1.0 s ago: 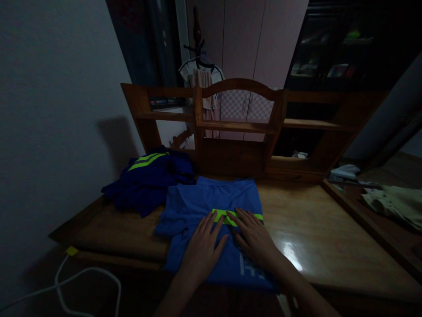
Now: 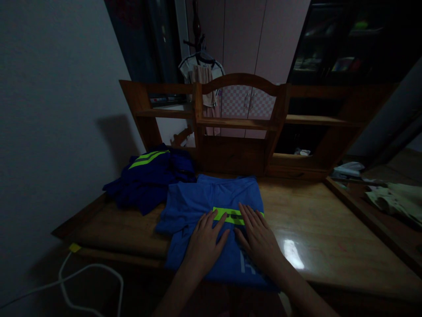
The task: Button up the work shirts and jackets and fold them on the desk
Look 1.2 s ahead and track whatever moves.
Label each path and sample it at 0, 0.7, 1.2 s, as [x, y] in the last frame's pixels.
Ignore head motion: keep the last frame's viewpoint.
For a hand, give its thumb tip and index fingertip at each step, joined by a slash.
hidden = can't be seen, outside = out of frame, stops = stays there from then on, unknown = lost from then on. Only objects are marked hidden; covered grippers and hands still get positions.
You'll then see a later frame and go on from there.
left hand: [227, 232]/[227, 214] [208, 251]/[211, 236] [179, 256]/[171, 250]
right hand: [239, 231]/[238, 209] [252, 258]/[250, 231] [267, 217]/[263, 216]

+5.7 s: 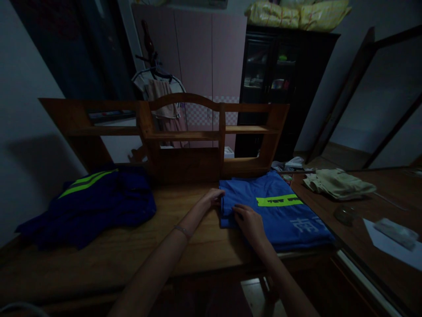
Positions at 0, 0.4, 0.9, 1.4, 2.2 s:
left hand: [226, 189]/[226, 193] [223, 192]/[221, 182] [256, 191]/[255, 186] [242, 193]/[236, 185] [241, 194]/[234, 186]
right hand: [238, 214]/[232, 208] [236, 219]/[229, 213] [276, 189]/[280, 181] [281, 199]/[287, 187] [285, 212]/[294, 199]

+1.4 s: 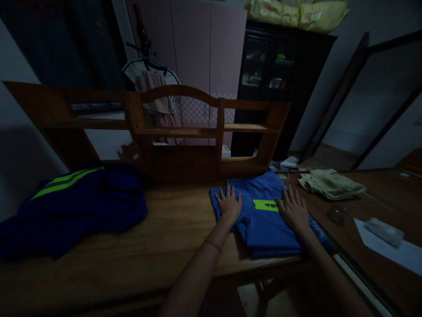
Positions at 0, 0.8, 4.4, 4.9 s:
dark blue jacket with reflective stripes: [76, 208] [76, 208] [101, 245] [77, 235]
right hand: [280, 200]/[286, 188] [284, 214]/[293, 201] [172, 221]/[169, 194] [162, 170]/[160, 164]

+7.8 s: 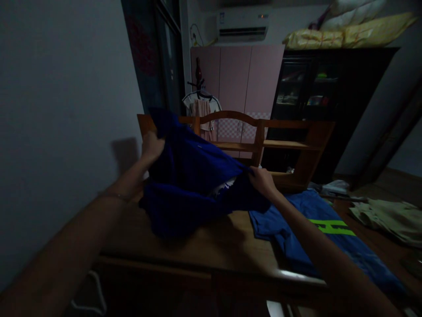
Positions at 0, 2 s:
dark blue jacket with reflective stripes: [194, 180] [208, 205]
left hand: [169, 135]/[165, 135] [223, 159]/[221, 165]
right hand: [249, 173]/[248, 173] [233, 179]/[228, 166]

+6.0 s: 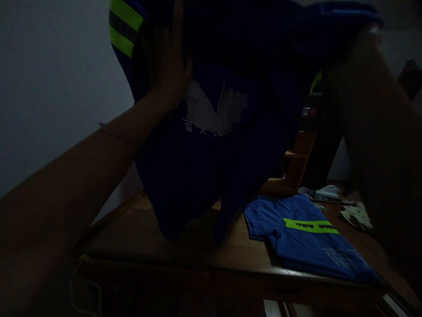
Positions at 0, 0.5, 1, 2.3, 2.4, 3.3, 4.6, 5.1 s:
dark blue jacket with reflective stripes: [221, 119] [222, 172] [225, 211] [223, 230] [224, 230] [226, 239] [229, 256] [227, 249]
left hand: [188, 58]/outside [186, 94]/[173, 63] [208, 128]/[205, 105] [209, 189]/[208, 178] unknown

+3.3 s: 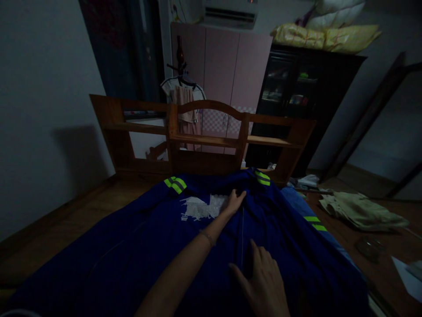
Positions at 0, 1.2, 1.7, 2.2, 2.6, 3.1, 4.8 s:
dark blue jacket with reflective stripes: [208, 247] [211, 264] [210, 255] [205, 249] [203, 251] [194, 249] [196, 244]
left hand: [246, 194]/[243, 192] [213, 200]/[215, 183] [216, 173]/[213, 162] [189, 186]/[187, 173] [180, 181]/[177, 180] [136, 222]/[135, 212] [97, 248]/[88, 244]

